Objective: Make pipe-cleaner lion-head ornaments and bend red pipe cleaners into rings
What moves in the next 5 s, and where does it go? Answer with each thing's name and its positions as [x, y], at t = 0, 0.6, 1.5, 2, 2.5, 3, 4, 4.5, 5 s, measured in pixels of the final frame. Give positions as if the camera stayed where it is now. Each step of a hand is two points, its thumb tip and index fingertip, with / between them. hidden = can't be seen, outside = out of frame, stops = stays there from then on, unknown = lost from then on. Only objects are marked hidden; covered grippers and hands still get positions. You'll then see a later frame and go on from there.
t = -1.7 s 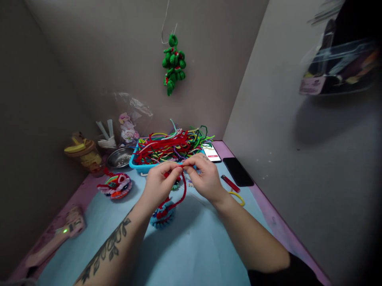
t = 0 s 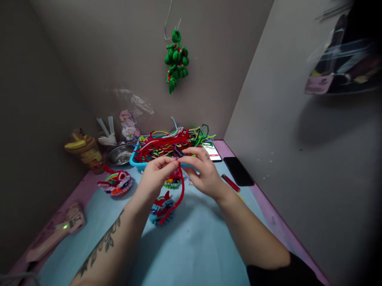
red pipe cleaner: [181, 172] [175, 172] [184, 170] [184, 175] [181, 175] [178, 165] [175, 163] [183, 162] [181, 163]
left hand: [179, 163]/[177, 166] [183, 165]/[181, 169] [180, 173]/[187, 173] [177, 175]/[183, 175] [181, 169]/[182, 163] [182, 168]/[182, 170] [182, 165]/[179, 172] [178, 166]/[176, 169] [177, 169]/[181, 162]
right hand: [187, 167]/[178, 162] [187, 169]/[180, 165] [189, 160]/[188, 166] [190, 164]/[188, 170] [188, 168]/[186, 168] [188, 168]/[184, 168] [185, 169]/[183, 169] [189, 161]/[189, 166] [186, 163]/[187, 166]

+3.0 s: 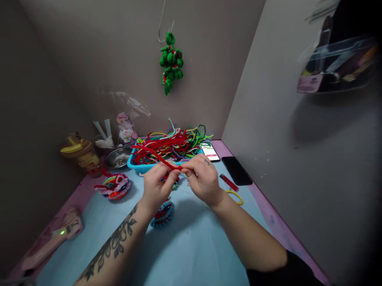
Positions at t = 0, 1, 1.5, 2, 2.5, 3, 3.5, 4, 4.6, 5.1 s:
red pipe cleaner: [174, 167] [171, 165] [179, 164] [177, 164] [180, 164] [185, 169] [183, 173] [183, 174] stops
left hand: [178, 170]/[178, 172] [178, 167]/[176, 174] [174, 168]/[173, 171] [173, 171]/[177, 164] [176, 172]/[180, 165] [178, 173]/[180, 171] [180, 168]/[178, 175] [181, 167]/[176, 178] [182, 170]/[183, 171] [184, 174]/[183, 172]
right hand: [184, 169]/[180, 170] [181, 171]/[179, 171] [185, 163]/[185, 167] [182, 165]/[183, 168] [184, 166]/[184, 169] [185, 167]/[184, 170] [186, 165]/[182, 156] [190, 162]/[187, 166] [191, 162]/[187, 167] [191, 165]/[186, 170]

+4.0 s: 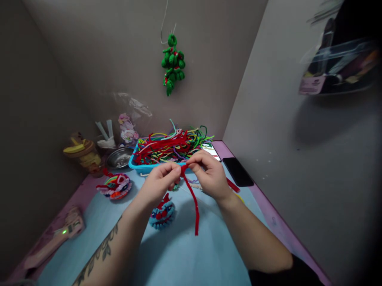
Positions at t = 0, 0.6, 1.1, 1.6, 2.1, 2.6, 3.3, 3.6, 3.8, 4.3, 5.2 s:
red pipe cleaner: [185, 175] [186, 177] [186, 177] [188, 166] [186, 166] [186, 169] [178, 167] [180, 167] [185, 167] stops
left hand: [182, 168]/[178, 178] [184, 170]/[185, 171] [186, 174]/[185, 172] [186, 171]/[178, 166] [192, 176]/[184, 165] [182, 169]/[181, 165] [182, 171]/[183, 172] [178, 171]/[181, 172] [180, 172]/[185, 171] [182, 169]/[180, 169] [181, 169]/[179, 172]
right hand: [192, 162]/[189, 166] [193, 163]/[189, 168] [193, 165]/[188, 170] [184, 170]/[183, 167] [185, 164]/[187, 169] [190, 170]/[181, 165] [185, 170]/[182, 170] [183, 165]/[188, 167] [186, 163]/[191, 161] [182, 169]/[180, 165] [185, 168]/[186, 163]

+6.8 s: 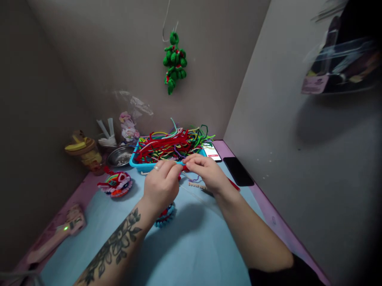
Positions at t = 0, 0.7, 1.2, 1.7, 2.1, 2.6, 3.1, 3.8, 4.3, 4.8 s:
left hand: [177, 171]/[183, 171] [181, 171]/[178, 173] [183, 170]/[181, 173] [180, 168]/[180, 170] [179, 169]/[180, 170] [181, 169]/[179, 169] [185, 178]/[187, 175] [181, 169]/[177, 159] [182, 167]/[179, 174] [183, 164]/[184, 163]
right hand: [185, 164]/[188, 172] [192, 164]/[189, 155] [188, 163]/[189, 168] [186, 163]/[183, 162] [183, 170]/[184, 170] [185, 170]/[184, 162] [187, 178]/[184, 173] [186, 163]/[186, 165] [184, 171]/[186, 172] [186, 161]/[186, 164]

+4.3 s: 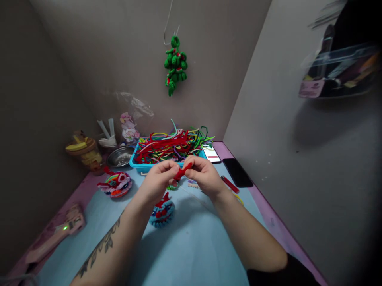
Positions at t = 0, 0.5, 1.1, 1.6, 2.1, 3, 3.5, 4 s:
red pipe cleaner: [183, 170] [184, 165] [186, 167] [186, 165] [185, 167] [182, 165] [180, 166] [186, 161]
left hand: [181, 168]/[178, 174] [183, 165]/[184, 164] [182, 168]/[179, 168] [183, 169]/[185, 167] [184, 171]/[186, 174] [177, 168]/[182, 162] [174, 163]/[179, 164] [188, 170]/[182, 160]
right hand: [184, 172]/[186, 173] [186, 161]/[185, 165] [185, 164]/[184, 168] [187, 163]/[187, 167] [187, 163]/[191, 172] [188, 162]/[187, 158] [183, 166]/[183, 164] [188, 161]/[186, 160]

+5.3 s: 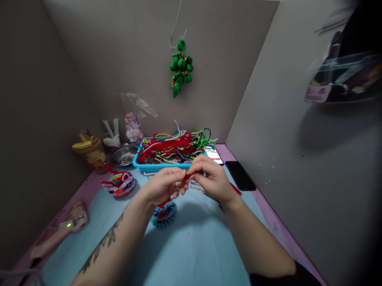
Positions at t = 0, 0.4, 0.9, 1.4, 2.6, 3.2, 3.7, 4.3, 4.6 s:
red pipe cleaner: [187, 176] [189, 178] [189, 172] [188, 167] [187, 171] [188, 167] [191, 168] [196, 173] [195, 175]
left hand: [188, 173]/[187, 184] [191, 177]/[187, 182] [188, 170]/[183, 178] [184, 171]/[189, 165] [182, 174]/[187, 172] [182, 169]/[184, 167] [190, 165]/[192, 174] [198, 175]/[195, 180] [198, 177]/[194, 183]
right hand: [191, 173]/[188, 176] [193, 175]/[187, 178] [194, 171]/[189, 169] [194, 167]/[191, 167] [190, 171]/[188, 173] [192, 173]/[189, 162] [195, 160]/[194, 165] [196, 162]/[197, 167] [194, 164]/[197, 170]

